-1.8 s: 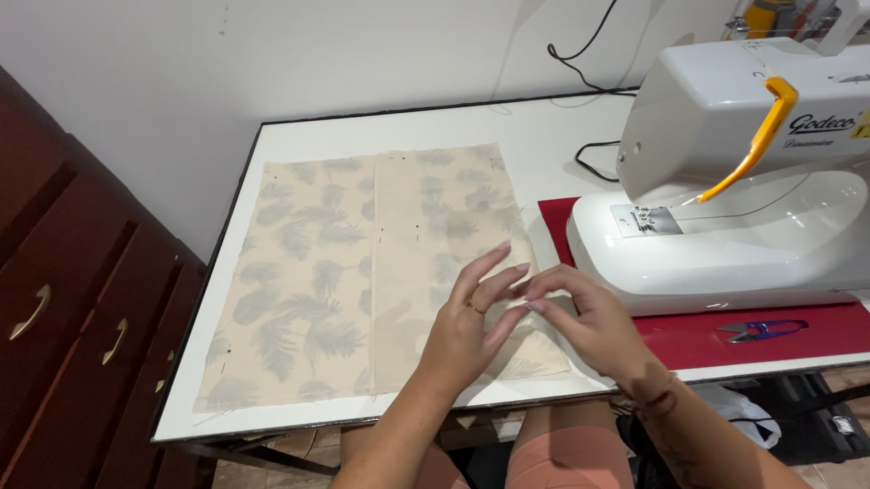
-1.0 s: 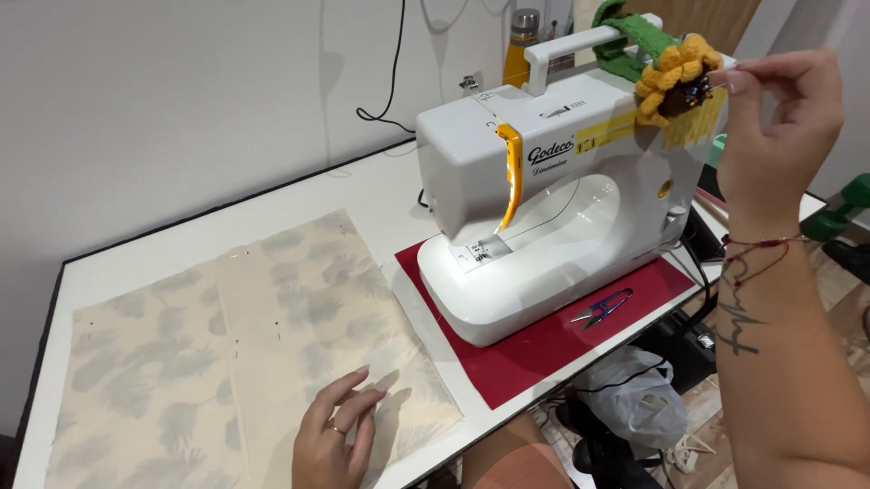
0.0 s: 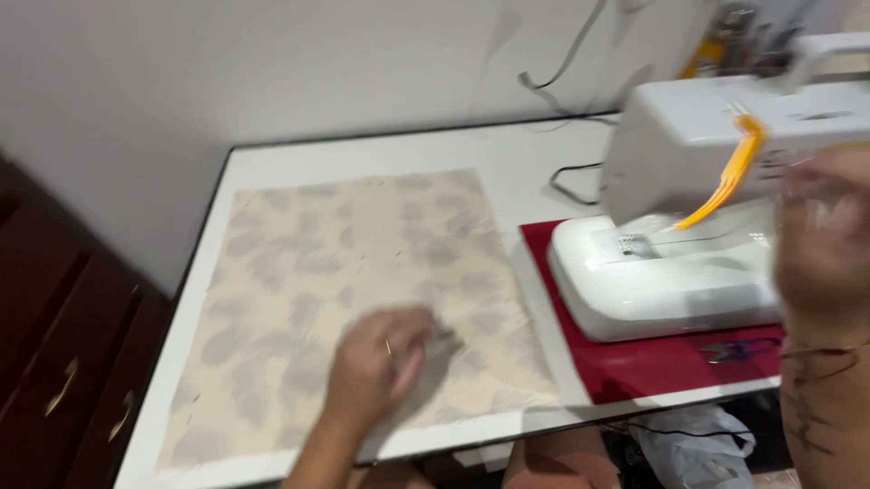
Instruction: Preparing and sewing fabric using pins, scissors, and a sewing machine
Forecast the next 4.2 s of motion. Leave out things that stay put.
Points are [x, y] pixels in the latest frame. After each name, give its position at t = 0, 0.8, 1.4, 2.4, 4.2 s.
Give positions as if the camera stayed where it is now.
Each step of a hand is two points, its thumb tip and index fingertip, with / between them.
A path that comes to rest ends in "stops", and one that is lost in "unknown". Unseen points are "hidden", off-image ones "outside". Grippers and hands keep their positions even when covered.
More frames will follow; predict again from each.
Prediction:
dark-headed sewing pin: [400, 254] [396, 255] [383, 251] [389, 231] hidden
red-headed sewing pin: [363, 258] [361, 264] [364, 246] [380, 241] hidden
left hand: [420, 335]/[431, 314] [365, 264]/[359, 257] [363, 243]/[358, 245] [377, 243]/[376, 249] [406, 258]/[397, 233]
right hand: [726, 191]/[723, 189] [399, 256]/[405, 250] [385, 252]/[401, 250] [390, 232]/[390, 225] outside

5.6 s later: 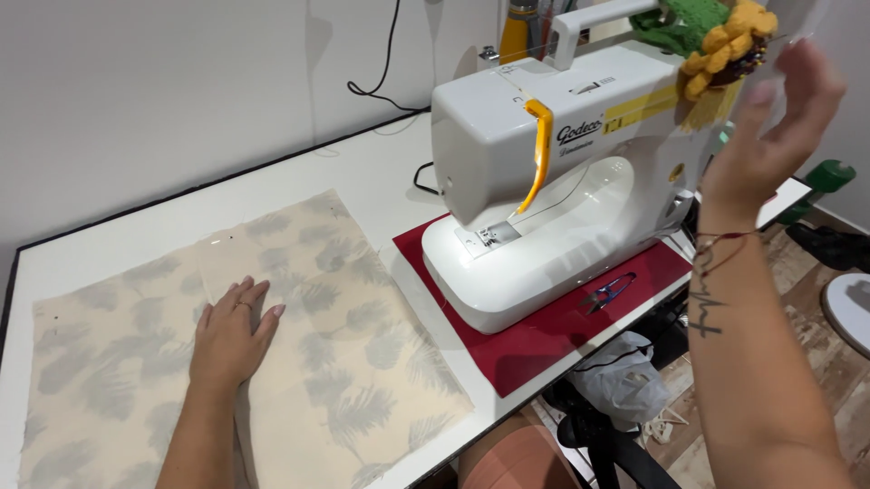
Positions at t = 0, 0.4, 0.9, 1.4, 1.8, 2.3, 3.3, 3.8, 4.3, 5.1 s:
sewing pin: [333, 211] [333, 211] [333, 211] [333, 211] [333, 211] [339, 208] [350, 202] [350, 214] [338, 168] [485, 137]
left hand: [275, 309]/[263, 286] [275, 308]/[264, 286] [276, 310]/[263, 286] [267, 301]/[262, 285] [220, 263]/[210, 249] [235, 270]/[216, 255] [295, 275]/[270, 253] [293, 275]/[269, 252] [296, 274]/[272, 251] [299, 281]/[273, 254]
right hand: [767, 83]/[798, 46] [759, 59]/[766, 38] [748, 56]/[759, 39] [323, 208]/[316, 200] [258, 242]/[254, 234] [251, 245]/[257, 239] [345, 204]/[347, 196] [348, 220]/[354, 213] [334, 166]/[341, 165] unknown

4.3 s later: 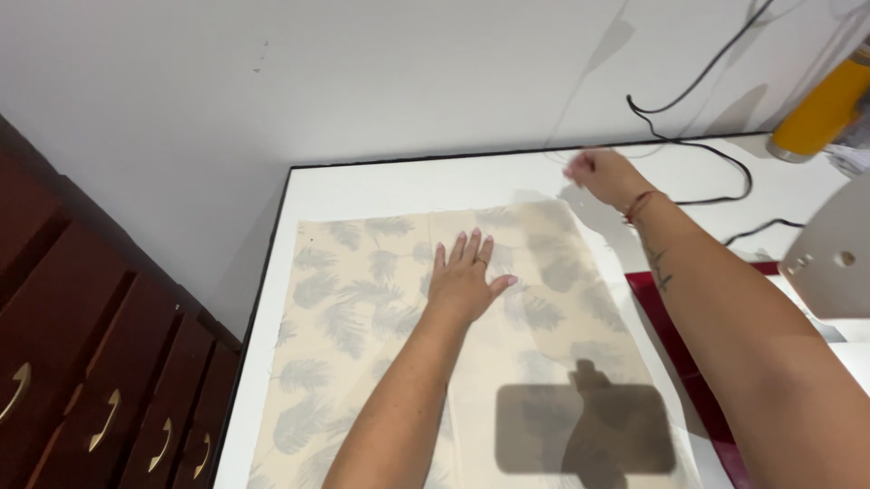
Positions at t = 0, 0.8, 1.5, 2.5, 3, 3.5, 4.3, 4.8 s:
sewing pin: [568, 174] [830, 199] outside outside hidden hidden hidden hidden
dark-headed sewing pin: outside outside outside outside outside outside outside [318, 265]
left hand: [512, 272]/[488, 239] [508, 279]/[484, 240] [512, 277]/[488, 240] [514, 277]/[491, 239] [519, 271]/[497, 237] [466, 231]/[455, 188] outside outside/[286, 487]

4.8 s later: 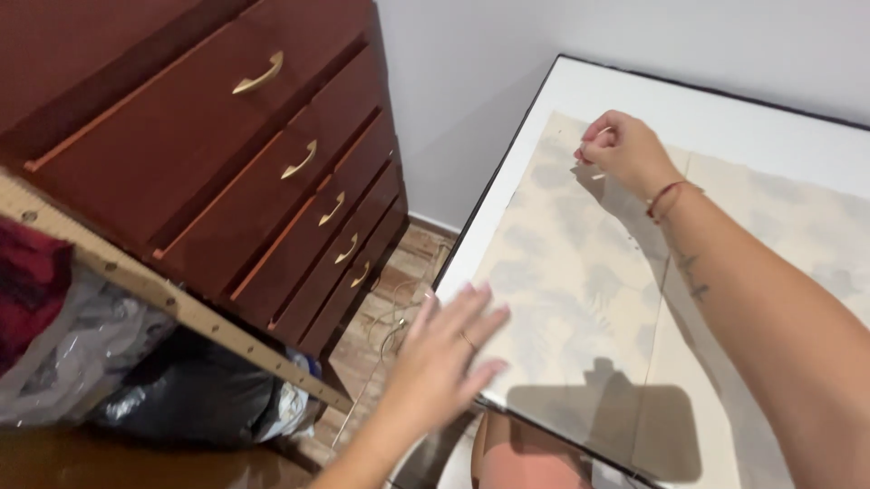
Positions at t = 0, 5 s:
right hand: [587, 151]/[587, 148] outside

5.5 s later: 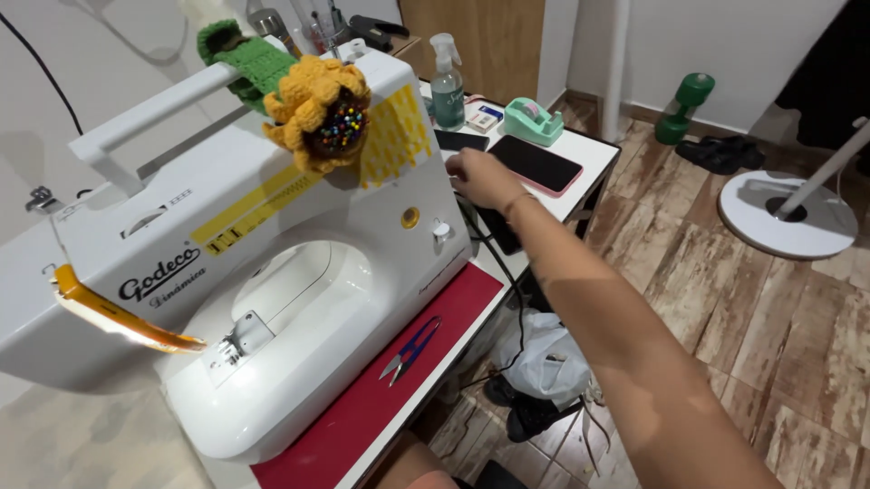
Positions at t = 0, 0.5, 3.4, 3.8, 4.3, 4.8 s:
cream leaf-print fabric: [75, 441] [75, 441] outside outside outside outside
right hand: [450, 181]/[443, 173] [213, 237]/[183, 234] outside outside outside outside

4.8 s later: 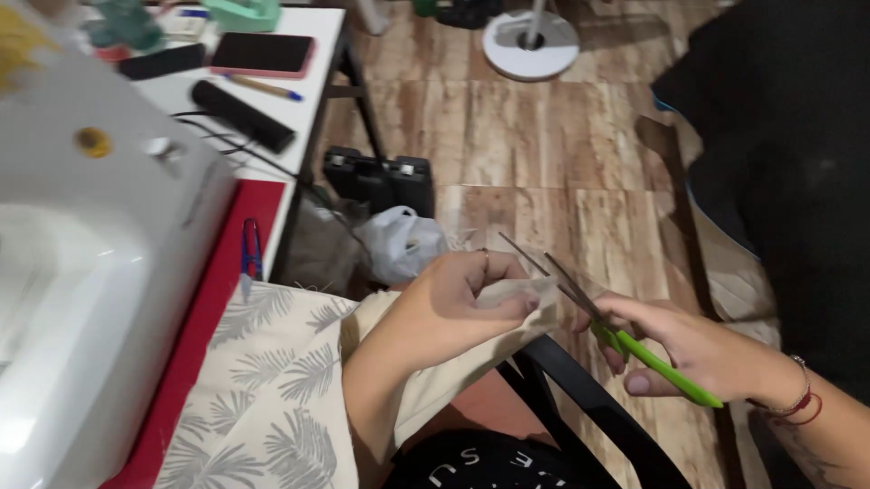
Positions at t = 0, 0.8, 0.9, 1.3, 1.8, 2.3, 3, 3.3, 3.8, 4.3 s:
cream leaf-print fabric: [319, 387] [473, 334] [484, 337] [513, 344] [521, 345] [531, 347] [632, 288] [669, 244] [547, 303] [541, 338]
green-handled scissors: [598, 321] [745, 354] [748, 355] [749, 354] [735, 353] [756, 271] outside outside [745, 325] [694, 329]
left hand: [525, 300]/[519, 315] [671, 300]/[654, 313] [676, 297]/[661, 311] [684, 292]/[669, 310] [682, 294]/[676, 310] [677, 298]/[685, 298] [538, 238]/[519, 230] [463, 144]/[456, 156] [626, 187]/[599, 196] [648, 270]/[654, 278]
right hand: [615, 386]/[583, 312] [734, 408]/[727, 373] [737, 409]/[736, 378] [737, 405]/[735, 364] [719, 399]/[708, 359] [723, 310]/[702, 276] outside unknown

